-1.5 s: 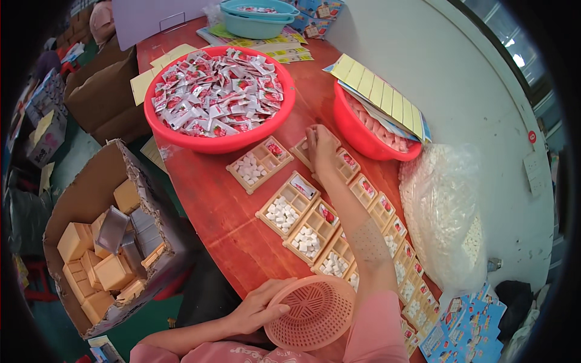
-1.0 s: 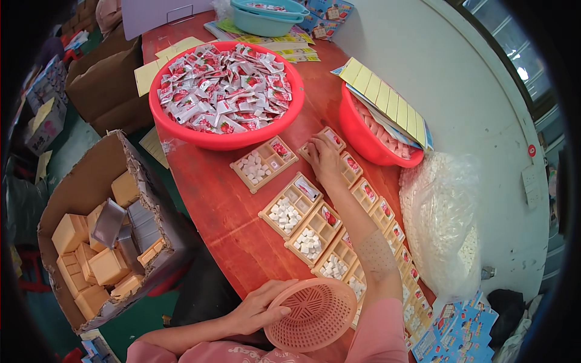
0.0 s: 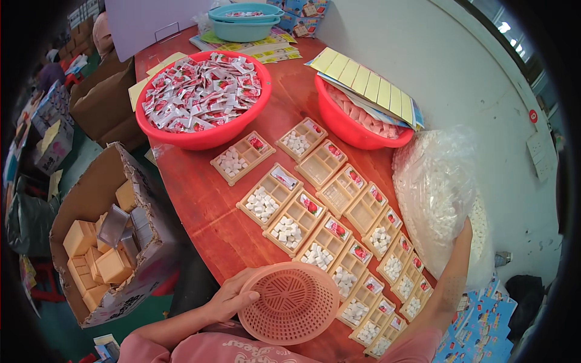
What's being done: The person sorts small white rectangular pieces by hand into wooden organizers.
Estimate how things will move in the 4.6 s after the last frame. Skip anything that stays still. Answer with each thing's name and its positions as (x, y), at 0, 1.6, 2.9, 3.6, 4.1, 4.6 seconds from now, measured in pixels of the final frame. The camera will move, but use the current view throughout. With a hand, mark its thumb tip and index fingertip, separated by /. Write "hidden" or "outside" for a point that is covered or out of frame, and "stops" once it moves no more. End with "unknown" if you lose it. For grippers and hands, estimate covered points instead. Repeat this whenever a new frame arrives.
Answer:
right hand: (459, 206)/(454, 203) (314, 158)/(316, 154) (313, 159)/(317, 155) (330, 149)/(330, 152) (315, 140)/(316, 137) (311, 152)/(310, 149)

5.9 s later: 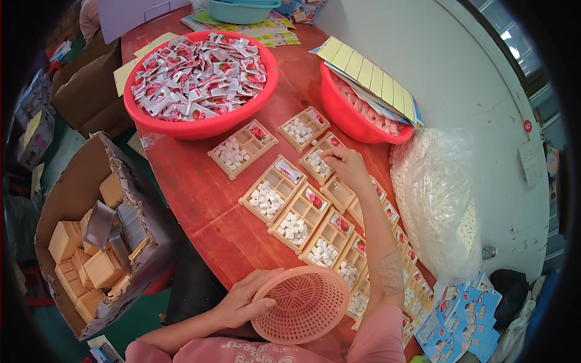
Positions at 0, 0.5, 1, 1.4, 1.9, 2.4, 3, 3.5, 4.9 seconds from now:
left hand: (274, 303)/(279, 272) (275, 305)/(280, 271) (276, 306)/(281, 270) (275, 304)/(281, 273) (277, 305)/(282, 270) (277, 306)/(283, 273) (277, 305)/(282, 272) (276, 304)/(282, 272) (262, 298)/(264, 268)
right hand: (326, 158)/(324, 154) (327, 161)/(325, 153) (331, 152)/(329, 144) (345, 128)/(340, 123) (316, 144)/(318, 141) (319, 141)/(320, 138) (309, 129)/(310, 124) (303, 131)/(306, 118) (449, 190)/(440, 190)

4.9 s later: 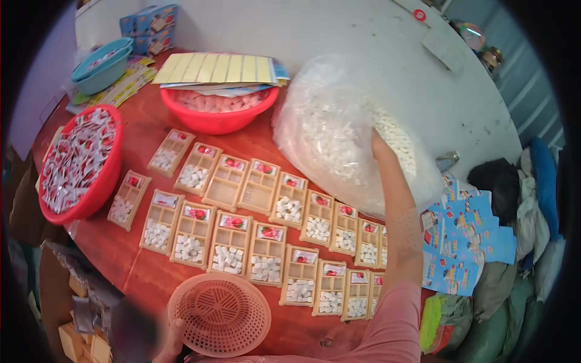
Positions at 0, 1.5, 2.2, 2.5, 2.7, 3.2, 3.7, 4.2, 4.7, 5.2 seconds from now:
handful of white pieces: hidden hidden hidden hidden hidden hidden hidden hidden (272, 177) (245, 189)
left hand: (179, 321)/(184, 293) (192, 326)/(191, 294) stops
right hand: (353, 123)/(346, 128) (218, 184)/(216, 173) (231, 167)/(226, 164) (227, 166)/(221, 161) (225, 165)/(219, 160) (387, 102)/(385, 93) (352, 130)/(349, 131) (366, 125)/(365, 127) (272, 158)/(270, 158) (243, 180)/(246, 176)

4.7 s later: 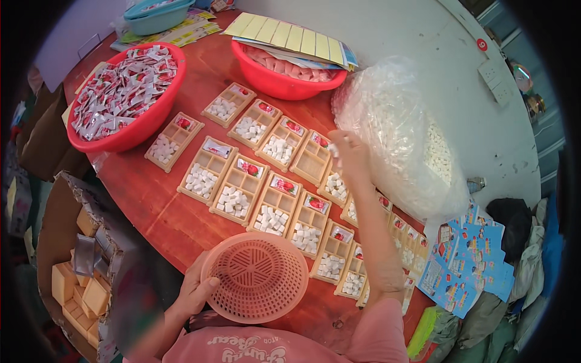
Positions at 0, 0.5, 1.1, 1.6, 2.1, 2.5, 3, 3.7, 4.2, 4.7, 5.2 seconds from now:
pink plastic colander: (255, 277) (255, 279) (256, 279) (255, 279) (255, 278) (254, 278) (253, 279) (257, 279) (257, 278) (259, 275) (349, 237)
handful of white pieces: (335, 152) (303, 158) (308, 162) (308, 162) (308, 162) (308, 162) (308, 162) (308, 162) (308, 162) hidden hidden
right hand: (334, 135)/(330, 135) (298, 150)/(301, 146) (327, 134)/(317, 137) (328, 141)/(322, 140) (314, 157)/(316, 152) (399, 123)/(397, 123) (361, 162)/(361, 155) (315, 155)/(313, 147) (310, 152)/(307, 150) (298, 170)/(297, 162) (381, 224)/(373, 216)

